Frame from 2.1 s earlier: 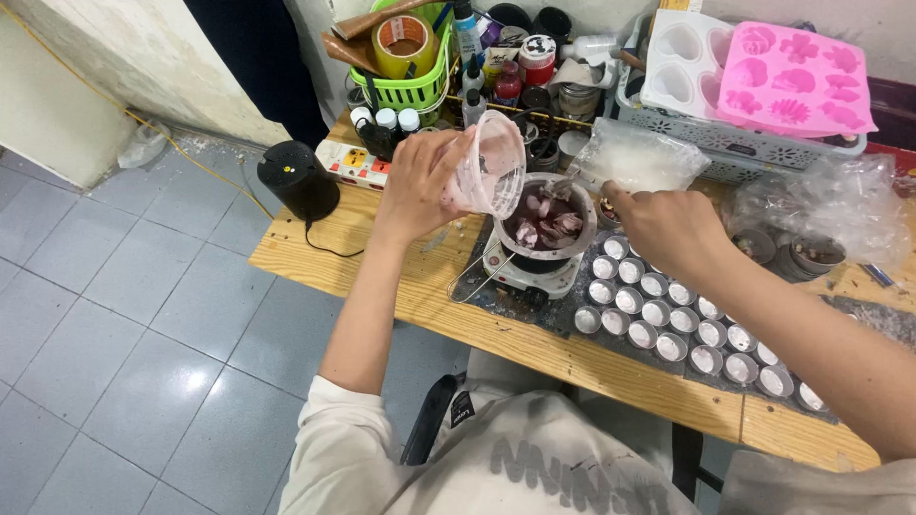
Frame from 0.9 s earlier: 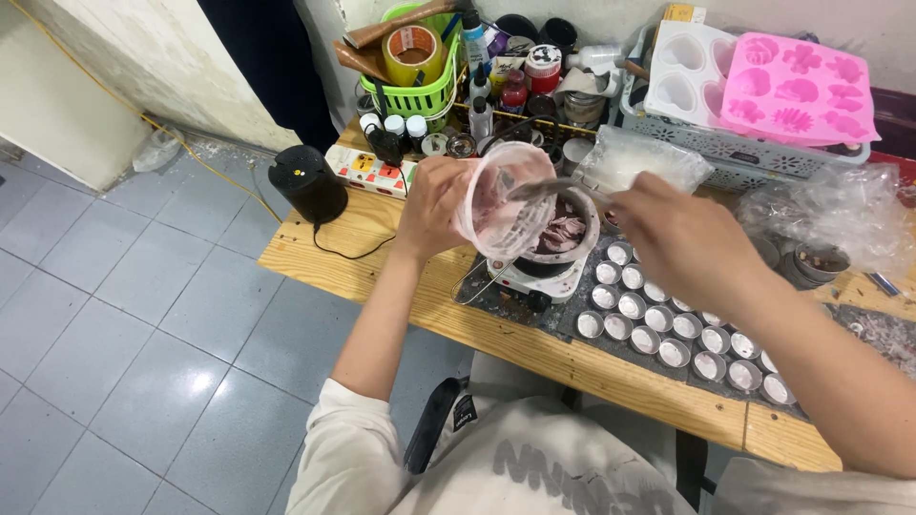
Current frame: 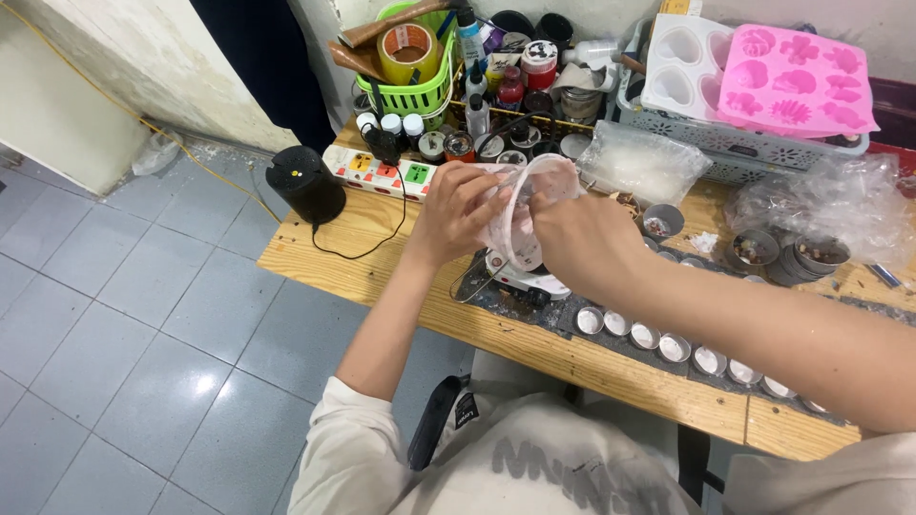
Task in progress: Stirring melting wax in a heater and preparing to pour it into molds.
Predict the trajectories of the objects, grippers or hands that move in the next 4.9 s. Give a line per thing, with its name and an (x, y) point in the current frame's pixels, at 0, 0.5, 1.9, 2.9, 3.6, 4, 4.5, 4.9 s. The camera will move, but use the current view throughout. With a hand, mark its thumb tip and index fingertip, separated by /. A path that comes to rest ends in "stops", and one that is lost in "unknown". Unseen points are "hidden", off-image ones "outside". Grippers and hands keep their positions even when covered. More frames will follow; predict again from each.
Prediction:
clear plastic cup with pink wax residue: (521, 212) (523, 208) (527, 197) (541, 190) (537, 197) (530, 183) (527, 191) (531, 180)
metal spoon: (531, 197) (540, 204) (562, 198) hidden (571, 211) (584, 183) (561, 200) (573, 159)
left hand: (519, 223)/(513, 194) (521, 221)/(522, 184) (517, 216)/(521, 185) (519, 186)/(549, 177) (516, 201)/(539, 171) (518, 207)/(528, 165) (511, 188)/(542, 179) (519, 212)/(523, 154)
right hand: (559, 234)/(552, 216) (575, 218)/(558, 199) (584, 216)/(568, 208) (562, 223)/(545, 220) (594, 227)/(571, 221) (621, 211)/(599, 184) (582, 219)/(568, 209) (624, 192)/(597, 157)

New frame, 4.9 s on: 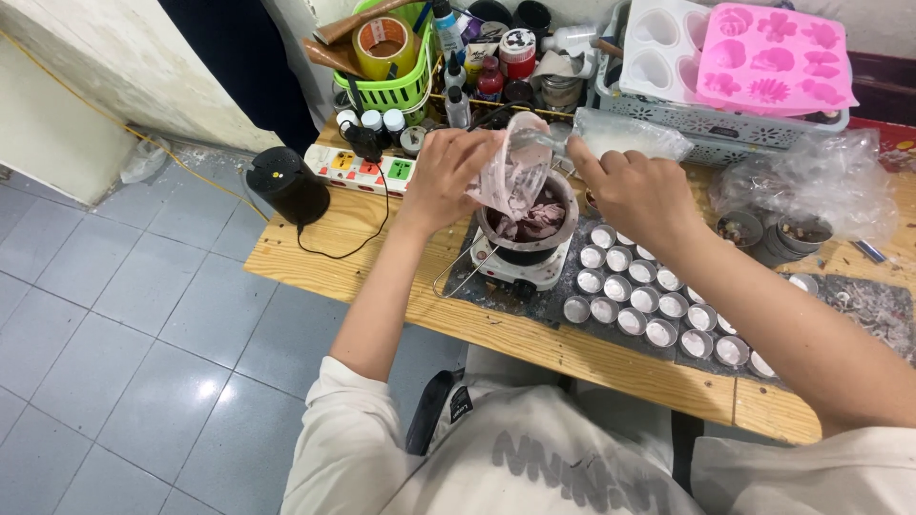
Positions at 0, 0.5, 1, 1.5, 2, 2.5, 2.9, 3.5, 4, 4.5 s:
clear plastic cup with pink wax residue: (510, 166) (504, 168) (497, 111) (685, 76) (748, 138) (736, 167) (729, 174) (732, 175) (741, 178) (723, 195)
metal spoon: (548, 142) (563, 161) (566, 191) (548, 217) stops
left hand: (501, 199)/(499, 139) (489, 205)/(489, 136) (504, 156)/(453, 67) (685, 115)/outside (734, 179)/(733, 96) (717, 207)/(700, 144) (687, 155)/(677, 174) (686, 158)/(682, 178) (702, 154)/(702, 132) (776, 150)/(756, 163)
right hand: (603, 173)/(573, 139) (605, 187)/(582, 162) (587, 205)/(583, 183) (819, 88)/(779, 90) (825, 137)/(811, 130) (794, 161)/(795, 148) (789, 158)/(792, 144) (799, 157)/(795, 141) (798, 162)/(804, 141) (774, 178)/(779, 159)

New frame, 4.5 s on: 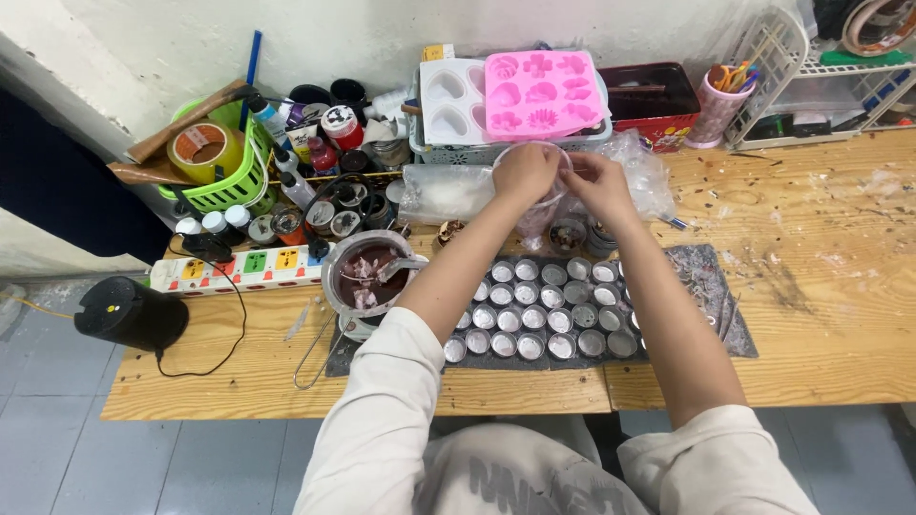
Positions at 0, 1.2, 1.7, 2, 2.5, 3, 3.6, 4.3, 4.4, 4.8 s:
clear plastic cup with pink wax residue: (532, 197) (522, 194) (519, 189) (528, 187) (531, 179) (535, 185) (474, 197) stops
left hand: (555, 151)/(548, 164) (386, 209)/(382, 209) (461, 199)/(453, 193) (557, 160)/(546, 170) (574, 155)/(555, 163) (535, 154)/(530, 163) (340, 236)/(332, 233) (312, 343)/(296, 327) (308, 341)/(290, 323) (310, 346)/(297, 328)
right hand: (561, 174)/(561, 156) (555, 178)/(557, 171) (547, 177)/(551, 165) (547, 187)/(561, 160) (551, 190)/(568, 166) (552, 187)/(569, 170) (467, 233)/(466, 218) (368, 271)/(358, 265) (366, 280)/(356, 274) (364, 286)/(355, 277)

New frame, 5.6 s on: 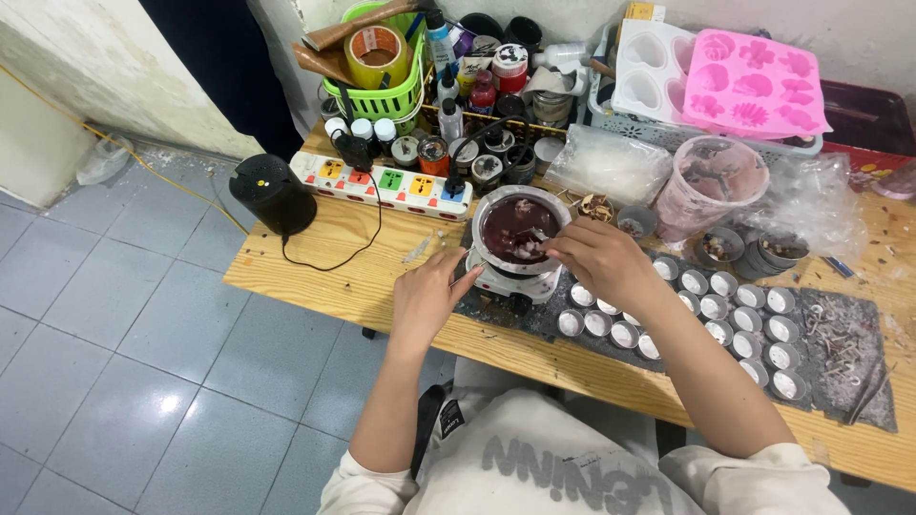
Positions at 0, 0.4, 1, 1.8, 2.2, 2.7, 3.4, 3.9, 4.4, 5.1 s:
metal spoon: (545, 245) (539, 231) (538, 236) (555, 214) (554, 206) (542, 226) (536, 217) (555, 213) (550, 210) (540, 221)
left hand: (481, 272)/(461, 254) (483, 272)/(465, 253) (483, 272)/(465, 253) (476, 264)/(453, 247) (473, 268)/(452, 248) (472, 270)/(455, 245) (468, 270)/(439, 249) (479, 264)/(453, 246) stops
right hand: (553, 259)/(549, 249) (548, 250)/(546, 238) (556, 245)/(553, 238) (580, 185)/(567, 196) (582, 201)/(575, 203) (558, 242)/(558, 233) (549, 231)/(549, 225) (587, 188)/(568, 199) (576, 215)/(569, 211) (561, 227)/(559, 218)

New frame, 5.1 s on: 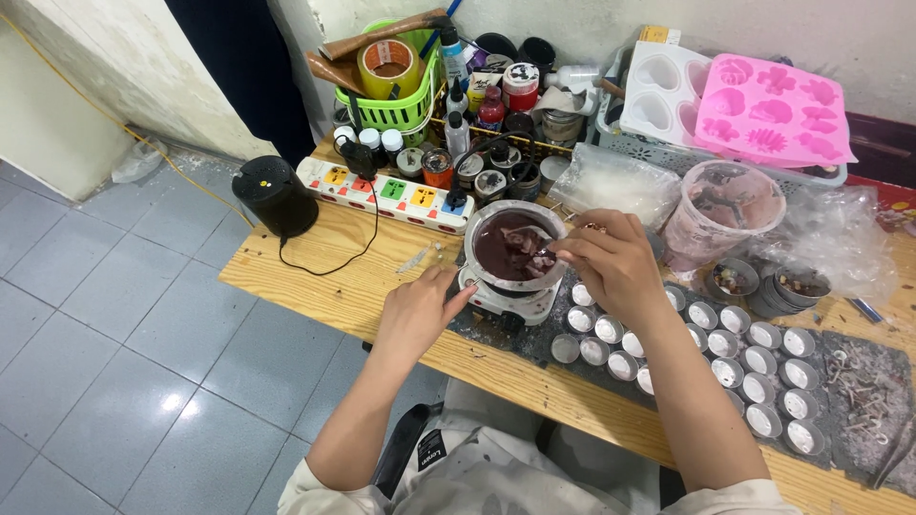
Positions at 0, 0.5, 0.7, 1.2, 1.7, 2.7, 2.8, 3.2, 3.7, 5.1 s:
metal spoon: (545, 248) (563, 243) (573, 235) (567, 228) (544, 248) (552, 239) (536, 245) (536, 252) (543, 242) (566, 220)
right hand: (558, 255)/(556, 245) (587, 214)/(570, 230) (611, 206)/(588, 220) (594, 227)/(587, 228) (558, 252)/(557, 250) (566, 244)/(565, 241) (545, 263)/(542, 255) (550, 260)/(549, 253) (560, 242)/(557, 242) (592, 226)/(587, 223)

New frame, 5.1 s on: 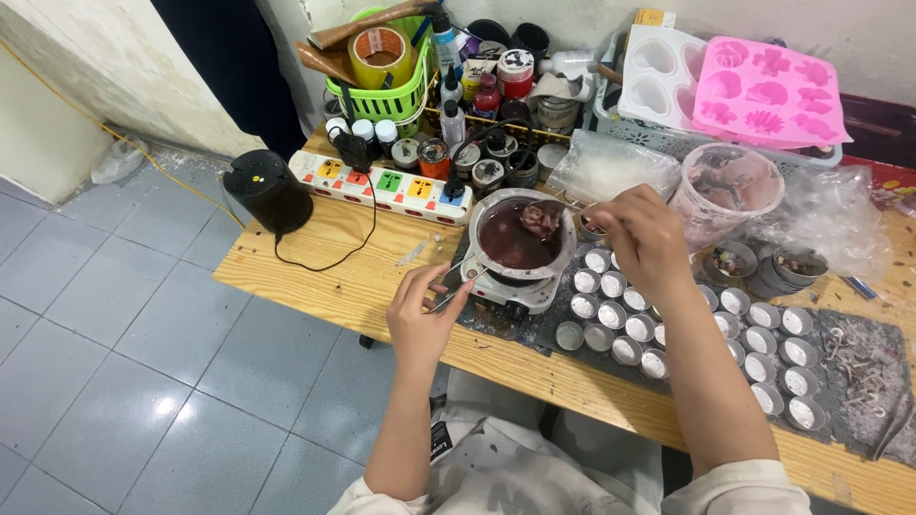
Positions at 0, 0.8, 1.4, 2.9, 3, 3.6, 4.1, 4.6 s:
metal spoon: (571, 209) (554, 223) (552, 240) (547, 242) (545, 243) (566, 234) (563, 240) (556, 250)
left hand: (468, 285)/(448, 265) (438, 269)/(438, 273) (443, 269)/(439, 270) (466, 287)/(443, 260) (475, 282)/(452, 258) (483, 285)/(463, 263) stops
right hand: (597, 214)/(592, 212) (574, 229)/(571, 229) (576, 260)/(565, 248) (569, 261)/(560, 249) (564, 259)/(563, 251) (585, 251)/(583, 240) (577, 253)/(577, 243) (572, 250)/(570, 246)

